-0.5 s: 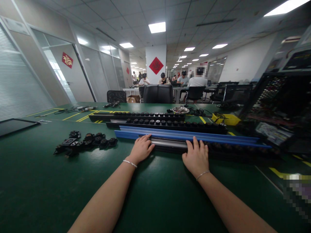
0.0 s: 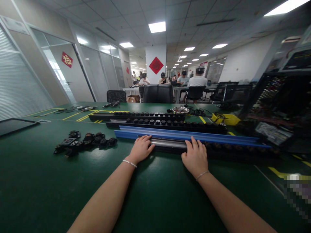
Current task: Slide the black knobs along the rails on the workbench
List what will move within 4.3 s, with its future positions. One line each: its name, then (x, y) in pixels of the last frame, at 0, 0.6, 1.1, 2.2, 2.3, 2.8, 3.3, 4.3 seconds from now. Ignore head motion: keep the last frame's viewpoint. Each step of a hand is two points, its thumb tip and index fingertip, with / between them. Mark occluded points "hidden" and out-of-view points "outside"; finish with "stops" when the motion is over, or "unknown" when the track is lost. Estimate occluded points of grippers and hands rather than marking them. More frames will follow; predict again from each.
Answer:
right hand: (187, 152)/(186, 141) (188, 151)/(188, 140) (187, 152)/(188, 140) (185, 151)/(182, 144) (185, 152)/(182, 145) (184, 151)/(181, 144) (186, 152)/(183, 144) (184, 152)/(178, 143)

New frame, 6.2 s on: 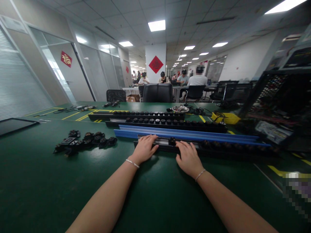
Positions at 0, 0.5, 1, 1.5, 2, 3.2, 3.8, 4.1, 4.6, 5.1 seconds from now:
black knob: (172, 141) (170, 141) (166, 140) (165, 140) (165, 140) (161, 139) (158, 139) (156, 139) (152, 138) (147, 137)
left hand: (158, 146)/(158, 137) (164, 152)/(168, 142) (167, 155)/(171, 142) (168, 154)/(171, 140) (167, 154)/(170, 143) (164, 149)/(165, 141) (163, 149)/(163, 140) (162, 146)/(161, 140) (158, 142)/(157, 141) (153, 140)/(152, 143)
right hand: (179, 154)/(175, 146) (178, 155)/(173, 144) (178, 156)/(170, 144) (177, 156)/(167, 145) (177, 155)/(170, 146) stops

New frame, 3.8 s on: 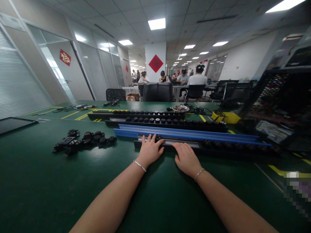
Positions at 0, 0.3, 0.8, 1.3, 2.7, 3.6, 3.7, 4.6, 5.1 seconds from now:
black knob: (158, 138) (156, 138) (152, 137) (148, 137) (140, 136) (137, 135) (137, 135) (118, 138) (117, 138)
left hand: (163, 148)/(164, 140) (163, 145)/(161, 139) (158, 141)/(157, 141) (154, 140)/(152, 142) (144, 137)/(143, 140) (140, 136)/(140, 140) (140, 136)/(140, 140) (123, 137)/(124, 140) (132, 134)/(132, 131)

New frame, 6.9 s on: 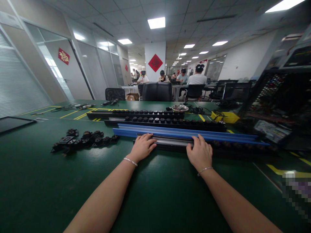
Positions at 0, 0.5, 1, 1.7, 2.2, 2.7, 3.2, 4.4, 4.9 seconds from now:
black knob: hidden (190, 142) (190, 141) (189, 141) (188, 141) (188, 141) (184, 141) (176, 141) (174, 140)
left hand: (155, 145)/(157, 141) (156, 144)/(156, 141) (155, 145)/(156, 142) (156, 144)/(156, 142) (156, 145)/(156, 142) (156, 144)/(156, 142) (156, 145)/(156, 142) (156, 144)/(157, 136) (159, 147)/(161, 136)
right hand: (191, 144)/(193, 138) (189, 145)/(190, 138) (190, 145)/(193, 136) (189, 144)/(191, 137) (188, 145)/(188, 137) (187, 145)/(191, 139) (186, 146)/(188, 139) (182, 149)/(179, 142) (180, 151)/(177, 144)

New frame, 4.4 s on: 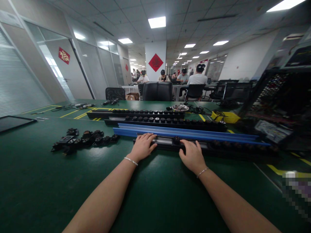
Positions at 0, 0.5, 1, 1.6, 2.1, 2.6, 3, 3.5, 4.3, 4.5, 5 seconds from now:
black knob: (176, 140) (174, 140) (172, 140) (171, 139) (167, 139) (166, 139) (166, 138) (164, 139) (161, 138) (160, 138) (156, 138)
left hand: (156, 144)/(157, 136) (159, 147)/(161, 136) (162, 150)/(166, 139) (163, 152)/(168, 140) (166, 152)/(171, 141) (167, 152)/(172, 142) (168, 151)/(172, 141) (167, 151)/(170, 140) (166, 150)/(166, 139) (167, 149)/(165, 139) (164, 144)/(161, 139)
right hand: (182, 149)/(179, 142) (180, 151)/(177, 144) (178, 153)/(175, 144) (178, 153)/(173, 143) (179, 153)/(170, 143) (177, 150)/(174, 144) (177, 151)/(174, 144) (177, 150)/(174, 145) (180, 149)/(176, 147) stops

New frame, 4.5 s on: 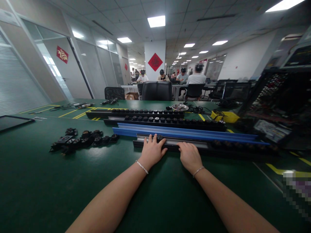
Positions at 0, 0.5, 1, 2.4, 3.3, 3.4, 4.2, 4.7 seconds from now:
black knob: (159, 138) (156, 138) (153, 137) (146, 137) (142, 136) (142, 136) (139, 135) (138, 135)
left hand: (166, 149)/(165, 139) (164, 144)/(161, 138) (163, 145)/(158, 137) (157, 142)/(151, 136) (154, 140)/(147, 137) (154, 140)/(147, 137) (150, 139)/(144, 138) (148, 138)/(144, 139)

